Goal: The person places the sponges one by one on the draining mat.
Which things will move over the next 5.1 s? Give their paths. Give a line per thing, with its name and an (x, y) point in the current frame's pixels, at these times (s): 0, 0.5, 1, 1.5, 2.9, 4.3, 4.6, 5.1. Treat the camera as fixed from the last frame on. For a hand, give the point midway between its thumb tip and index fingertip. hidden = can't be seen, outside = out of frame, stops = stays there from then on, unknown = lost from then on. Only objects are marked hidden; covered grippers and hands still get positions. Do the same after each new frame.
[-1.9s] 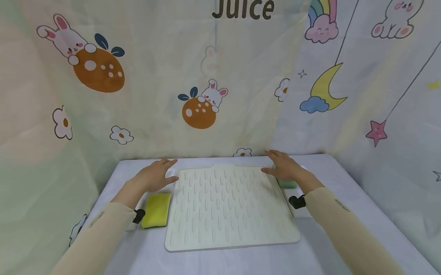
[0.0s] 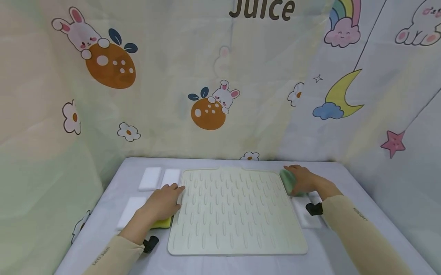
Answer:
green sponge: (291, 183) (290, 182) (289, 181) (287, 179) (272, 183) (267, 183) stops
right hand: (289, 182) (289, 182) (288, 181) (287, 178) (269, 182) (262, 182) (263, 182) (267, 182)

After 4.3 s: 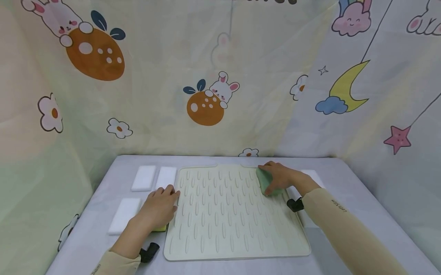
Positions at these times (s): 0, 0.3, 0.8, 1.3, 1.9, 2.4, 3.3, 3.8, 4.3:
white sponge: (308, 218) (308, 218) (308, 218) (308, 218) (308, 218) (308, 218) (303, 210) stops
right hand: (263, 181) (264, 181) (268, 180) (279, 185) (299, 205) (302, 212) stops

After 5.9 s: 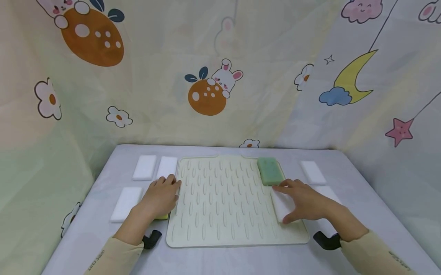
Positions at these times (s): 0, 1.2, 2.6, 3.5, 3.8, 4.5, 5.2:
white sponge: (329, 196) (329, 196) (329, 196) (329, 196) (329, 196) (318, 198) (316, 197)
right hand: (279, 206) (276, 208) (298, 196) (316, 197) (322, 201) (327, 203) (323, 203)

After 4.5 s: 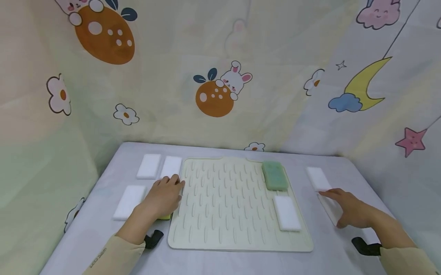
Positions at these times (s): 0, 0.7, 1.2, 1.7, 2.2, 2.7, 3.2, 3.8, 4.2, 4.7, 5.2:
white sponge: (333, 209) (332, 209) (332, 210) (332, 212) (328, 210) (320, 209) (313, 206) (305, 205) (295, 205) (283, 206) (275, 207)
right hand: (333, 211) (329, 210) (330, 211) (330, 212) (324, 210) (314, 209) (306, 207) (297, 206) (288, 205) (275, 206) (268, 206)

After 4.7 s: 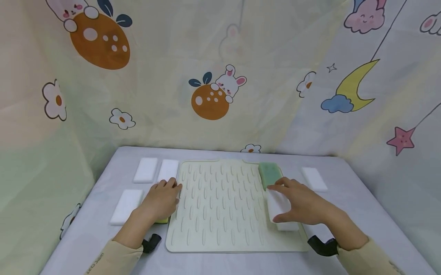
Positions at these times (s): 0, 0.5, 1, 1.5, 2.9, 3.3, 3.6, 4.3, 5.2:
white sponge: (279, 205) (270, 206) (264, 208) (260, 211) stops
right hand: (272, 206) (265, 206) (258, 208) (254, 212) (251, 215) (251, 214) (252, 214) (257, 207) (279, 191)

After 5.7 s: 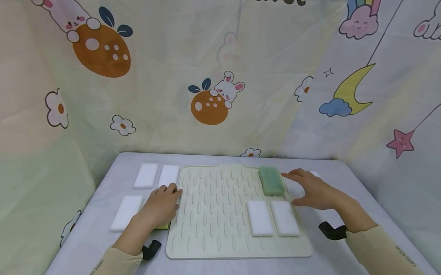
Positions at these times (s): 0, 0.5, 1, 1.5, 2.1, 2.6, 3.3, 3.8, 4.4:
right hand: (288, 190) (296, 188) (300, 186) (305, 184) (311, 184) stops

